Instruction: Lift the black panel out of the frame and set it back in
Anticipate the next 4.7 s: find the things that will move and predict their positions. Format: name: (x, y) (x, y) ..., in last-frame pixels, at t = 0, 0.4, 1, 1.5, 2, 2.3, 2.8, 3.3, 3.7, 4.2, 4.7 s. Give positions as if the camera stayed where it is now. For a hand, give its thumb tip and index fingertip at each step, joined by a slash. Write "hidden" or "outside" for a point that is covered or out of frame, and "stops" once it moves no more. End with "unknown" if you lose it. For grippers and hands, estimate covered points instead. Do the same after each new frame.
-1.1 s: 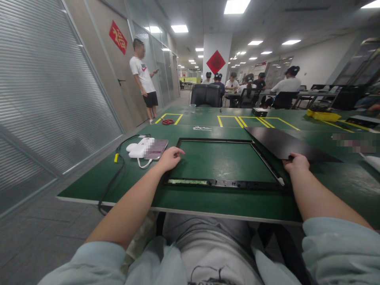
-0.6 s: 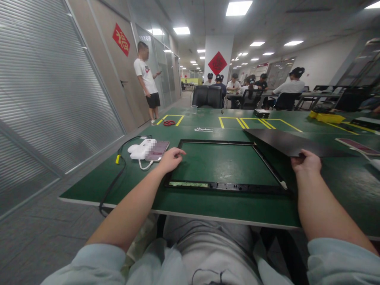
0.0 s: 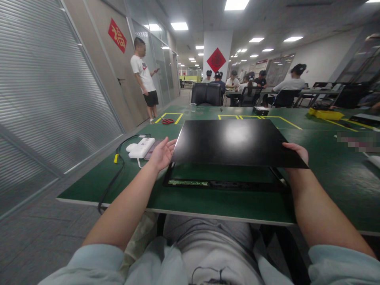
black flat panel: (234, 142) (221, 149) (210, 148) (214, 152) (212, 155) (212, 156) (212, 152) (209, 152) (204, 156) (210, 158) (210, 159)
left hand: (172, 139)/(177, 141) (172, 150)/(180, 137) (167, 143)/(175, 132) (168, 147)/(173, 136) (172, 148)/(172, 137) (173, 152)/(174, 142) (174, 143)/(172, 140) (173, 145)/(171, 142) (167, 149)/(167, 143) (175, 147)/(172, 147) (176, 148)/(174, 146)
right hand: (281, 146)/(280, 141) (266, 155)/(264, 149) (259, 153)/(261, 147) (263, 147)/(263, 146) (260, 147)/(261, 146) (260, 148)/(261, 146) (259, 146)/(262, 145) (259, 149)/(262, 148) (256, 150)/(259, 150) (262, 150)/(264, 151) (262, 151)/(263, 151)

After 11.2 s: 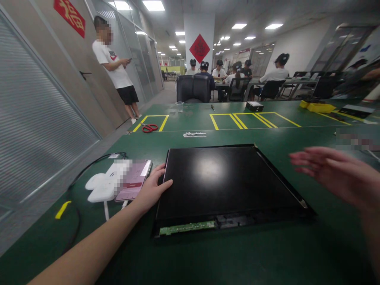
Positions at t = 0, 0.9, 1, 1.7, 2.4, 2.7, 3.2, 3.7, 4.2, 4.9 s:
left hand: (173, 180)/(173, 172) (172, 180)/(173, 172) (173, 180)/(174, 172) (172, 183)/(173, 173) (171, 184)/(172, 174) (171, 184)/(172, 175) (169, 186)/(172, 175) (167, 184)/(168, 170) (166, 183)/(172, 173) (165, 176)/(161, 166)

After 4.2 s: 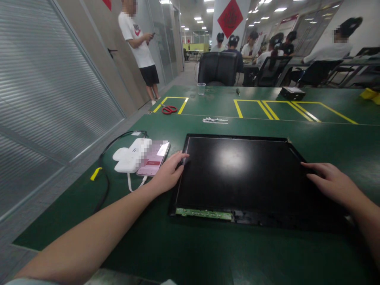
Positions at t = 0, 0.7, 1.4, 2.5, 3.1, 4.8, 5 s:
black flat panel: (245, 172) (243, 170) (240, 169) (244, 162) (268, 165) hidden hidden
left hand: (183, 166)/(190, 157) (183, 159)/(179, 149) (191, 158)/(189, 153) (187, 162)/(188, 144) (186, 155)/(188, 147) (184, 167)/(190, 159) (185, 167)/(191, 159)

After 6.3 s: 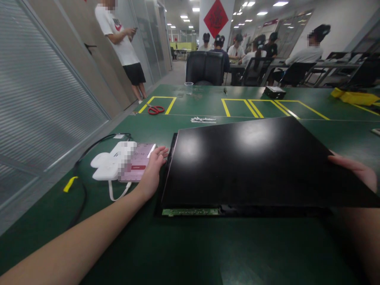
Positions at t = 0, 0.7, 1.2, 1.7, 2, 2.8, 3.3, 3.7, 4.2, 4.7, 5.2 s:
black flat panel: (245, 164) (238, 161) (234, 165) (236, 162) (237, 163) (237, 164) (236, 165) (235, 164) (235, 163) (234, 163) (229, 165)
left hand: (163, 153)/(166, 148) (169, 159)/(172, 151) (170, 160)/(173, 153) (172, 162)/(177, 156) (172, 162)/(177, 156) (187, 194)/(194, 179) stops
right hand: (326, 160)/(334, 157) (307, 157)/(308, 153) (302, 156)/(298, 150) (301, 156)/(292, 146) (304, 155)/(294, 144) (302, 158)/(296, 149) (300, 162)/(296, 153) (295, 161)/(290, 148) (295, 160)/(290, 146) (293, 161)/(290, 147) (298, 163)/(296, 152)

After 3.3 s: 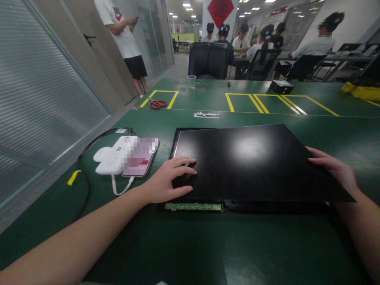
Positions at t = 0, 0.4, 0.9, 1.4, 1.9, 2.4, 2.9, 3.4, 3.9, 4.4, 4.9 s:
black flat panel: (240, 162) (239, 160) (238, 159) (238, 160) (232, 161) (232, 163) (230, 164) (230, 163) stops
left hand: (190, 188)/(197, 176) (191, 187)/(197, 176) (190, 187)/(196, 175) (190, 187)/(196, 175) (189, 188)/(195, 176) (189, 187)/(195, 176) (181, 168)/(181, 152) (177, 165)/(180, 154) (179, 166)/(181, 157) (175, 160)/(175, 142) (172, 156)/(166, 143)
right hand: (307, 159)/(303, 150) (301, 158)/(297, 144) (301, 157)/(297, 143) (300, 158)/(297, 143) (305, 160)/(303, 149) (298, 160)/(295, 156) (299, 163)/(297, 159) (295, 164)/(294, 160) stops

